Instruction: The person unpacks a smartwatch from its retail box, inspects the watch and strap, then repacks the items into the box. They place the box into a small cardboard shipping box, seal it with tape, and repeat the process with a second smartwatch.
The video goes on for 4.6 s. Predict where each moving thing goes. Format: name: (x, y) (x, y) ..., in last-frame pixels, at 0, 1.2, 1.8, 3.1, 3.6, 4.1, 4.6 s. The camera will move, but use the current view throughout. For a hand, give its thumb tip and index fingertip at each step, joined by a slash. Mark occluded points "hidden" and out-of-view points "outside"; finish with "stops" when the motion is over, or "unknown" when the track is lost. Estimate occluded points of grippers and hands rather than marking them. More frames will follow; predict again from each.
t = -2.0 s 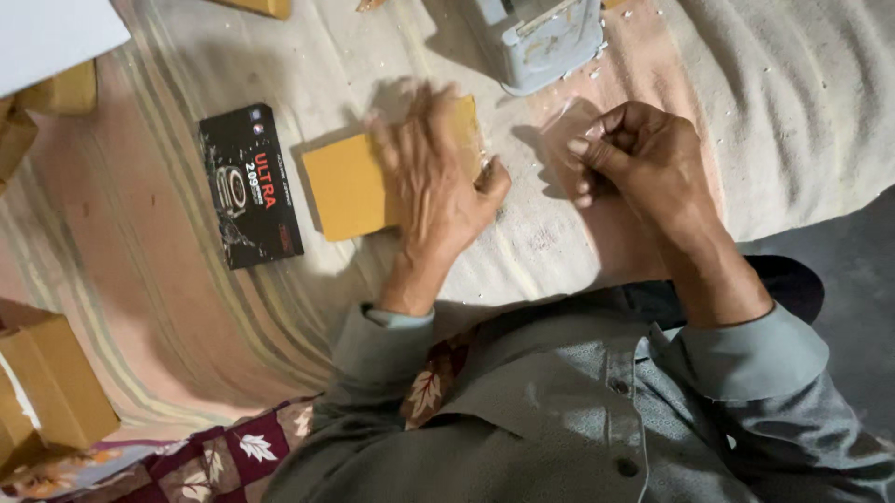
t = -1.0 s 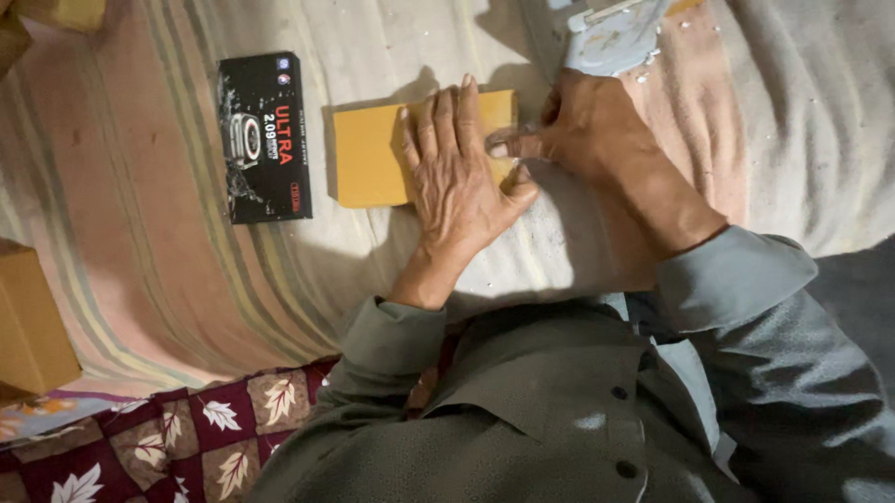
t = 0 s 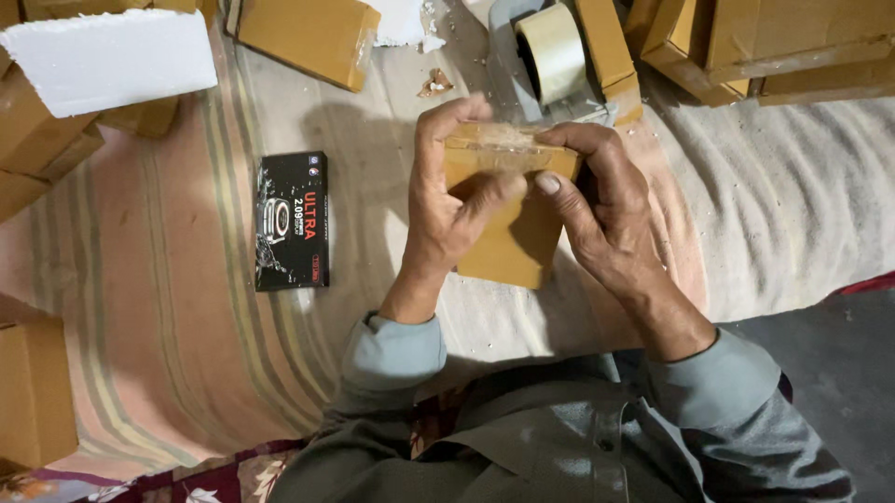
taped brown cardboard box: (509, 204) (546, 228) (490, 242) (463, 213) (437, 178) (437, 167) (439, 168)
left hand: (515, 185)/(459, 120) (557, 257)/(542, 182) (424, 190)/(414, 190) (433, 229)/(409, 187) (381, 141)/(371, 145) (422, 170)/(391, 143) (407, 167)/(393, 142)
right hand: (546, 181)/(555, 143) (587, 198)/(552, 202) (515, 191)/(539, 190) (529, 184)/(535, 174) (428, 183)/(467, 123) (443, 166)/(461, 118) (474, 155)/(473, 120)

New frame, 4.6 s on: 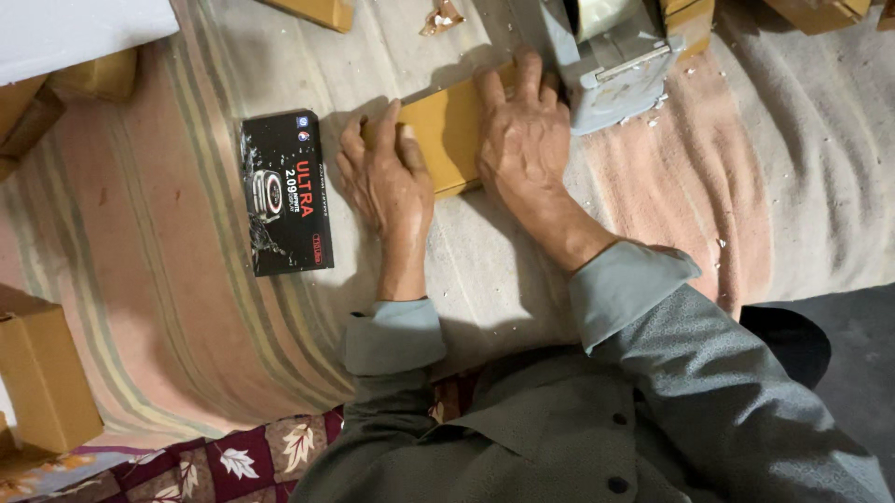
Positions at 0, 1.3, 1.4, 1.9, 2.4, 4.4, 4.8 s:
taped brown cardboard box: (450, 137) (428, 176) (428, 164) (452, 152) (452, 140) (474, 237) hidden
left hand: (412, 136)/(395, 104) (388, 202)/(345, 149) (388, 186)/(333, 131) (430, 118)/(416, 106) (462, 190)/(418, 100) (355, 246)/(356, 164) (449, 211)/(443, 206)
right hand: (492, 121)/(491, 76) (497, 182)/(509, 114) (489, 162)/(513, 88) (442, 113)/(460, 97) (474, 192)/(466, 88) (579, 264)/(570, 200) unknown

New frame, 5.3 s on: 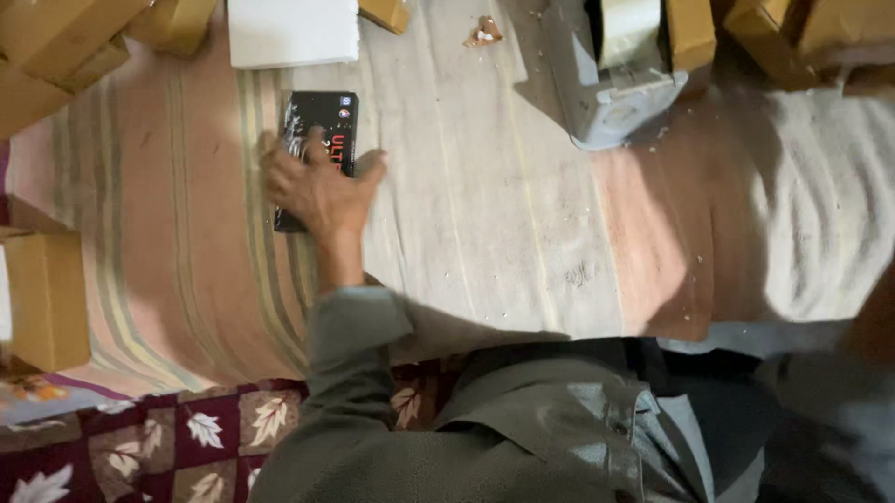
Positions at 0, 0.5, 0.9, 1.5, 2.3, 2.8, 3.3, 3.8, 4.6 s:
black ULTRA smartwatch box lid: (317, 158) (457, 181) (467, 182) (469, 168) (498, 167) (502, 167) (502, 166) (519, 169) (522, 174)
white foam sheet: (294, 28) (294, 28) (268, 20) (56, 1) outside hidden hidden hidden hidden
open-flap brown cardboard box: (383, 13) (383, 13) (383, 13) (383, 13) outside (196, 16) (379, 100) (361, 95) (326, 107)
left hand: (378, 163)/(311, 133) (464, 243)/(453, 151) (345, 65)/outside (121, 41)/outside (392, 9)/outside (276, 28)/outside (372, 207)/(367, 150) (306, 152)/(307, 90) (426, 138)/(409, 101)

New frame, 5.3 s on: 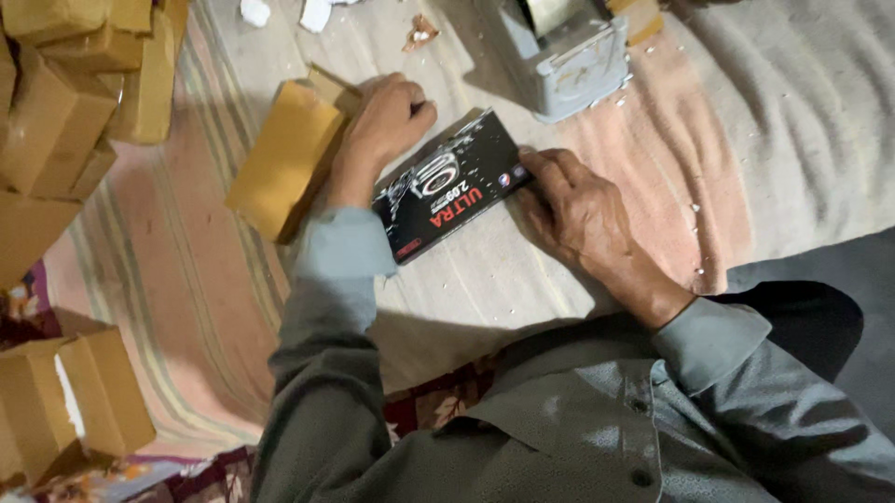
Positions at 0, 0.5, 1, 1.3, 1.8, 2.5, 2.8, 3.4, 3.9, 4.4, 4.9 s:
black ULTRA smartwatch box lid: (447, 186) (483, 153) (446, 157) (483, 158) (476, 158) (457, 147) (410, 154) (426, 127) stops
white smartwatch box tray: hidden hidden (441, 142) (478, 150) (473, 160) (470, 150) (463, 155) (442, 149) (442, 92) (477, 218) (432, 214)
smartwatch body: hidden hidden hidden hidden hidden (472, 218) (472, 218) (484, 207) (488, 179) stops
black strap with holes: hidden hidden hidden hidden hidden hidden hidden (430, 131) (499, 103) stops
white charging cable: hidden hidden hidden hidden hidden (471, 152) (471, 152) (458, 113) (476, 135) stops
white paper leaflet: hidden hidden hidden hidden hidden (450, 149) (450, 149) (483, 139) (556, 149) stops
crumpled brown tape scrap: (421, 32) (401, 24) hidden hidden hidden hidden hidden hidden hidden hidden hidden
left hand: (421, 98)/(409, 101) (423, 41)/(417, 36) (450, 163)/(424, 106) (464, 155)/(450, 113) (454, 140)/(446, 116) (432, 131)/(428, 121) (392, 132)/(375, 126) (433, 136)/(459, 120) (482, 93)/(402, 36) (476, 158)/(513, 166) (299, 225)/(356, 146)
right hand: (519, 193)/(522, 149) (525, 189)/(532, 146) (525, 177)/(521, 146) (482, 182)/(473, 164) (501, 181)/(484, 178) (504, 162)/(491, 181) (478, 183)/(499, 158) (493, 169)/(492, 159) (560, 166)/(566, 164) (538, 190)/(547, 133) (485, 219)/(499, 214)

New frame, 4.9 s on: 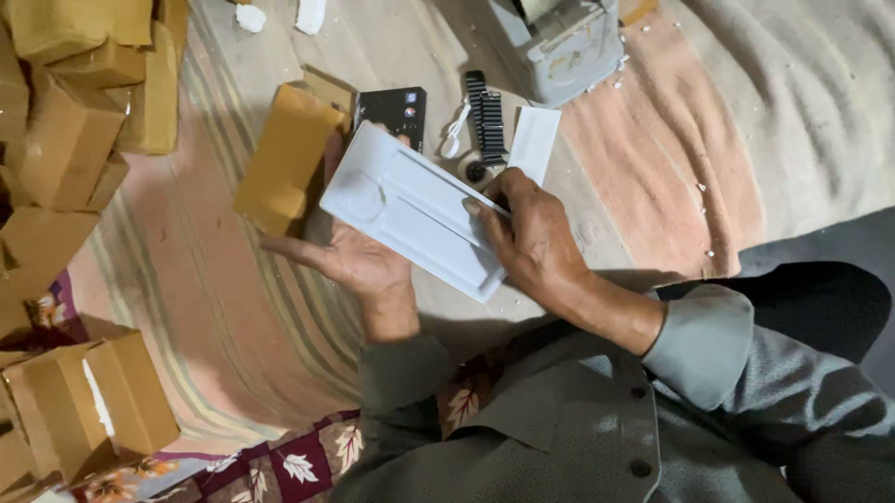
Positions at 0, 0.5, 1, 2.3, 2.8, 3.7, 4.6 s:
white smartwatch box tray: (417, 212) (385, 248) (431, 195) (459, 140) (462, 139) (471, 147) (479, 154)
smartwatch body: (474, 170) (471, 170) (517, 124) (525, 133) (521, 152) (526, 156) (512, 135)
left hand: (281, 230)/(335, 146) (299, 208)/(345, 174) (362, 136)/(401, 118) (412, 72)/(433, 76) (416, 72)/(435, 80) (425, 80)/(445, 91) (434, 84)/(444, 71)
right hand: (471, 214)/(487, 208) (471, 193)/(479, 147) (498, 136)/(512, 113) (531, 135)/(518, 110) (518, 165)/(511, 127) (534, 164)/(515, 143) (527, 135)/(522, 110)

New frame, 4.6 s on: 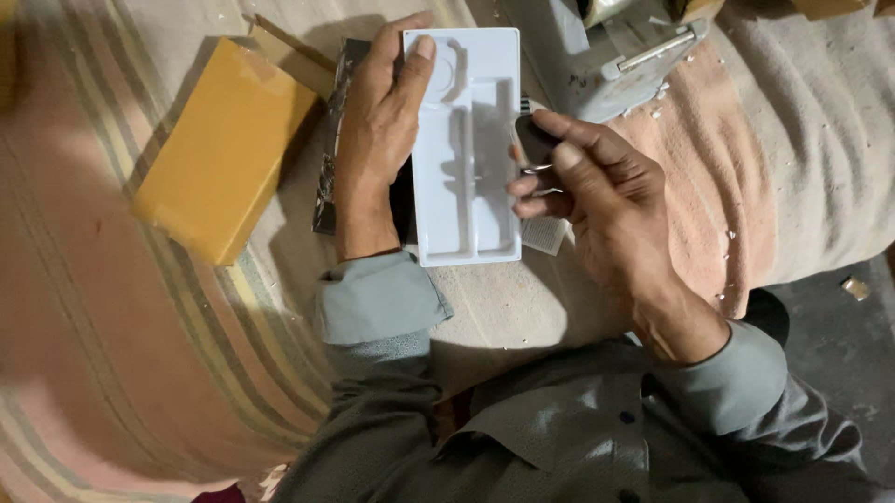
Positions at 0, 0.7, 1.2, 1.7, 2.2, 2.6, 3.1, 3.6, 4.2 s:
white smartwatch box tray: (466, 147) (461, 169) (460, 151) (383, 139) (385, 144) (388, 143) (386, 144) (387, 139) (442, 148)
smartwatch body: (538, 140) (420, 69) (424, 71) (314, 62) (327, 68) (327, 68) (330, 67) (332, 65) (412, 68)
black strap with holes: (503, 78) (503, 78) (503, 78) (503, 78) (471, 90) (483, 119) (482, 119) (503, 144) (468, 151)
black strap with buckle: (522, 108) (522, 108) (522, 108) (522, 108) (492, 133) (492, 116) (477, 185) (477, 185) hidden
left hand: (425, 41)/(425, 22) (392, 37)/(418, 55) (400, 52)/(407, 32) (275, 41)/(289, 46) (288, 40)/(305, 48) (287, 47)/(305, 45) (294, 40)/(312, 45) (291, 44)/(312, 40) (381, 40)/(397, 31)
right hand: (568, 148)/(548, 108) (429, 92)/(438, 36) (455, 107)/(454, 83) (526, 155)/(545, 136) (490, 164)/(533, 132) (504, 141)/(527, 116) (520, 137)/(496, 130) (530, 129)/(525, 132) (500, 144)/(508, 128)

